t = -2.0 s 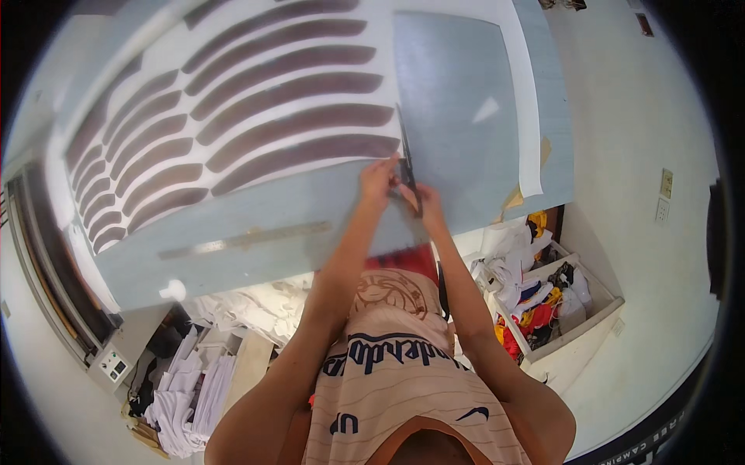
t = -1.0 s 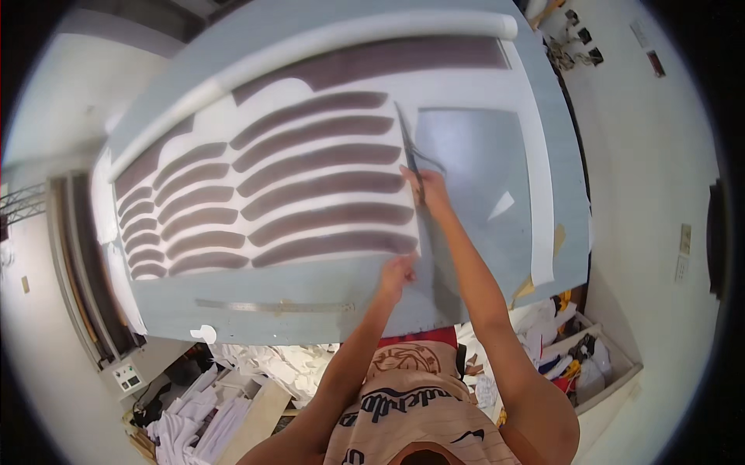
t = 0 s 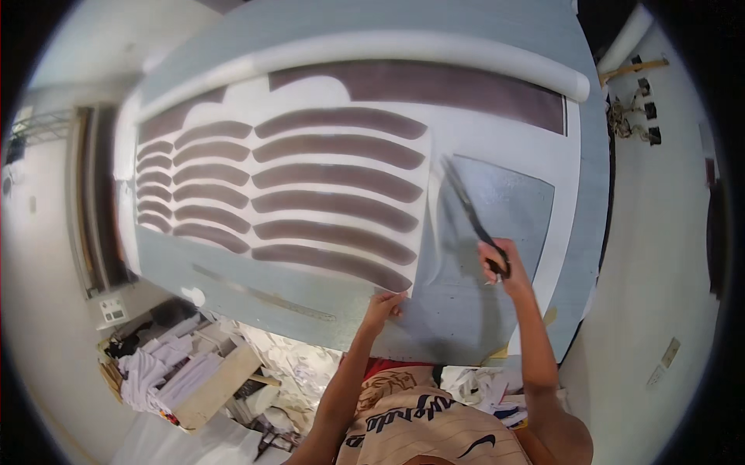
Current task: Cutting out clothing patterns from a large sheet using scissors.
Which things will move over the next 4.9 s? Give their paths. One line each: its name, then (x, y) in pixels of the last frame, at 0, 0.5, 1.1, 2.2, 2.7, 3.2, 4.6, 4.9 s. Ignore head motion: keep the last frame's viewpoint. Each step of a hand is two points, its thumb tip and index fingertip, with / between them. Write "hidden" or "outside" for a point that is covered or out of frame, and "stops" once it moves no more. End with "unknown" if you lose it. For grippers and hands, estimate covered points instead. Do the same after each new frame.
large black scissors: (474, 217) (480, 151) (463, 133) (395, 102) (396, 103) (361, 98) (435, 112) (343, 321)
paper panel with six curved brown stripes: (338, 189) (342, 187) (341, 185) (335, 171) (336, 177) stops
paper panel with six curved brown stripes: (211, 183) (211, 183) (211, 183) (211, 183) (211, 183) (211, 183) (209, 201) (197, 208)
left hand: (403, 294)/(402, 302) (403, 296)/(404, 304) (404, 294)/(407, 300) (423, 225)/(408, 226) (386, 237)/(361, 228) (371, 257)/(359, 265) (264, 250)/(264, 250) (258, 250)/(258, 258)
right hand: (479, 241)/(490, 261) (490, 168)/(507, 180) (475, 147)/(492, 152) (405, 111)/(425, 109) (403, 112)/(427, 109) (373, 108)/(396, 103) (445, 141)/(465, 154) (350, 342)/(348, 353)

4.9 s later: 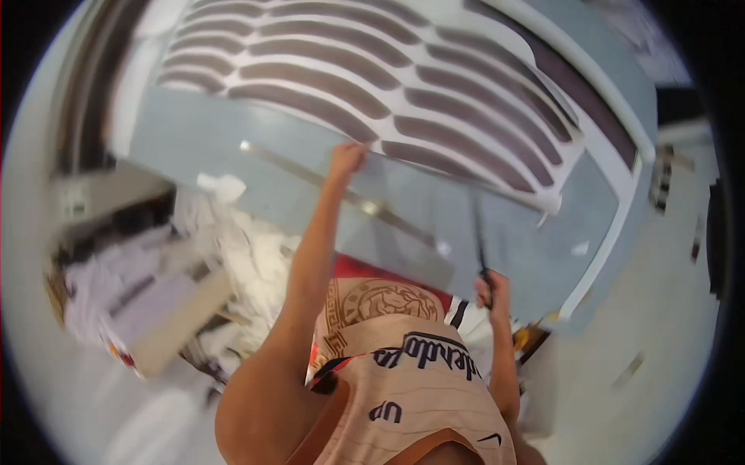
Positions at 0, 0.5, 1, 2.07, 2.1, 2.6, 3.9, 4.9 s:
large black scissors: (482, 250) (364, 192) (361, 187) (382, 148) (382, 147) (389, 122) (405, 80) (413, 58)
paper panel with six curved brown stripes: (326, 60) (321, 66) (324, 65) (325, 57) (325, 57) (333, 47) stops
right hand: (483, 274)/(481, 286) (349, 207)/(348, 222) (346, 199)/(345, 212) (367, 161)/(368, 174) (368, 159)/(369, 173) (374, 131)/(374, 149) (389, 86)/(395, 110) (398, 59)/(403, 82)

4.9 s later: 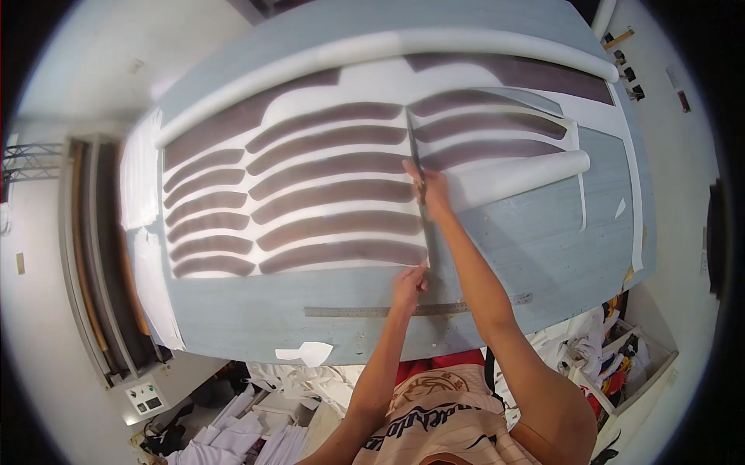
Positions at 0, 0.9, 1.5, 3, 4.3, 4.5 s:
large black scissors: (416, 157) (466, 181) (494, 92) (456, 100) (444, 107) (443, 108)
paper panel with six curved brown stripes: (489, 143) (489, 143) (482, 156) (484, 181) (480, 165) (480, 165)
left hand: (423, 263)/(423, 273) (438, 250)/(448, 259) (432, 207)/(418, 209) (435, 225)/(420, 228) (417, 243)/(418, 246) (416, 244)/(418, 248)
right hand: (404, 166)/(420, 186) (462, 207)/(475, 227) (495, 112)/(514, 124) (470, 104)/(488, 107) (459, 112)/(477, 117) (458, 114)/(475, 118)

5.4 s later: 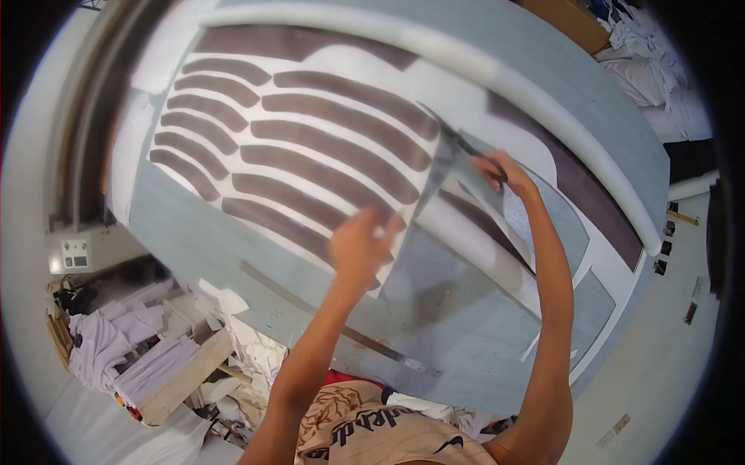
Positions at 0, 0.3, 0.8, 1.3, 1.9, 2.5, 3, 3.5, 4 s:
large black scissors: (466, 144) (465, 141) (445, 114) (414, 95) (409, 94) (389, 82) (346, 66) (317, 69) (358, 184)
paper panel with six curved brown stripes: (329, 166) (331, 155) (332, 155) (327, 153) (325, 154) (324, 153) (318, 152) (313, 164) (317, 163)
paper panel with six curved brown stripes: (205, 120) (205, 120) (205, 120) (205, 120) (205, 120) (205, 120) (205, 120) (205, 120) (193, 130)
left hand: (396, 221)/(376, 228) (448, 149)/(442, 145) (443, 154)/(439, 151) (444, 158)/(441, 151) (442, 155)/(437, 154) (444, 153)/(438, 153) (447, 157)/(440, 154) (439, 178)/(431, 170) (209, 198)/(215, 205)
right hand: (482, 153)/(474, 171) (478, 154)/(495, 172) (452, 125)/(473, 136) (426, 96)/(442, 115) (418, 102)/(442, 111) (401, 76)/(418, 100) (354, 72)/(381, 74) (326, 78)/(353, 72) (347, 203)/(368, 216)

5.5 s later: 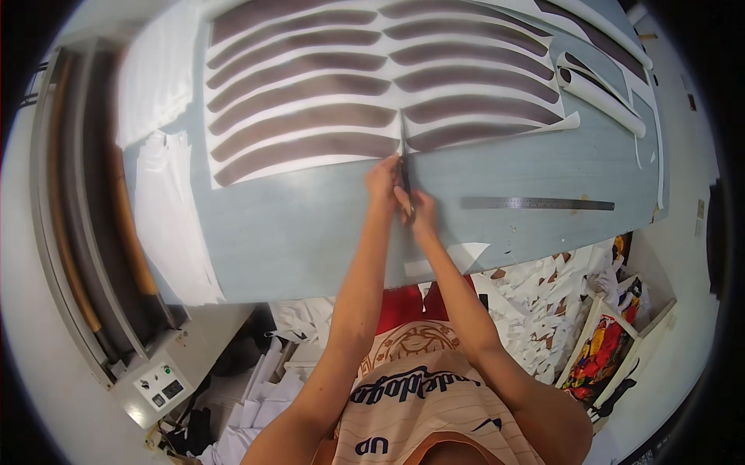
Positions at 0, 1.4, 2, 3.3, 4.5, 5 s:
large black scissors: (405, 171) (402, 126) (399, 109) (396, 66) (389, 42) (470, 166)
paper panel with six curved brown stripes: (299, 93) (297, 90) (297, 86) (301, 81) (301, 78) (292, 83)
left hand: (395, 155)/(396, 162) (395, 157)/(399, 162) (391, 157)/(397, 162) (395, 160)/(396, 165) (394, 161)/(395, 167) (417, 142)/(412, 159)
right hand: (396, 190)/(400, 202) (398, 142)/(410, 158) (390, 122)/(406, 142) (390, 76)/(407, 96) (377, 51)/(392, 69) (463, 201)/(474, 215)

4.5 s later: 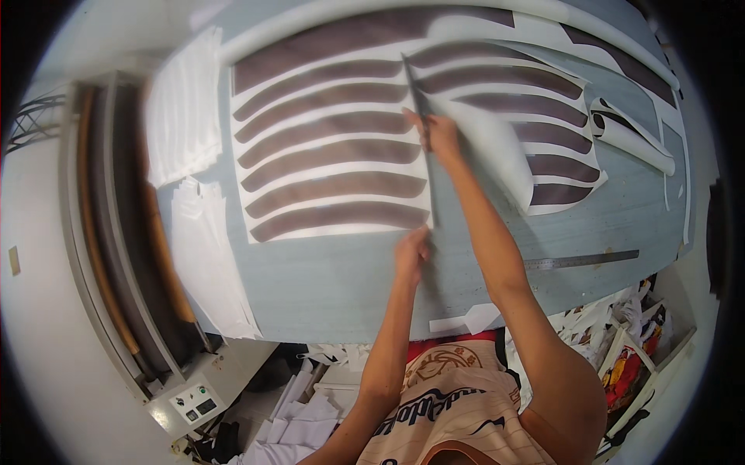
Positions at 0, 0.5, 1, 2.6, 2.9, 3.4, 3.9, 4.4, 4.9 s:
large black scissors: (418, 102) (496, 245) (538, 151) (397, 48) (364, 47) (322, 58) (271, 78) (350, 42) (572, 299)
paper panel with six curved brown stripes: (514, 119) (514, 119) (533, 132) (527, 145) stops
paper panel with six curved brown stripes: (329, 143) (321, 149) (321, 149) (325, 147) (329, 146) (326, 147) (318, 153) (295, 161) (302, 147)
left hand: (424, 227)/(425, 231) (447, 211)/(442, 221) (486, 192)/(466, 182) (398, 71)/(414, 73) (400, 70)/(414, 70) (403, 67)/(418, 70) (413, 73)/(426, 69) (424, 165)/(413, 160) (377, 201)/(380, 188)
right hand: (406, 114)/(422, 132) (485, 279)/(495, 291) (532, 186)/(547, 189) (413, 55)/(432, 51) (374, 53)/(395, 45) (328, 59)/(352, 51) (280, 82)/(300, 68) (365, 75)/(385, 70) (552, 323)/(555, 333)

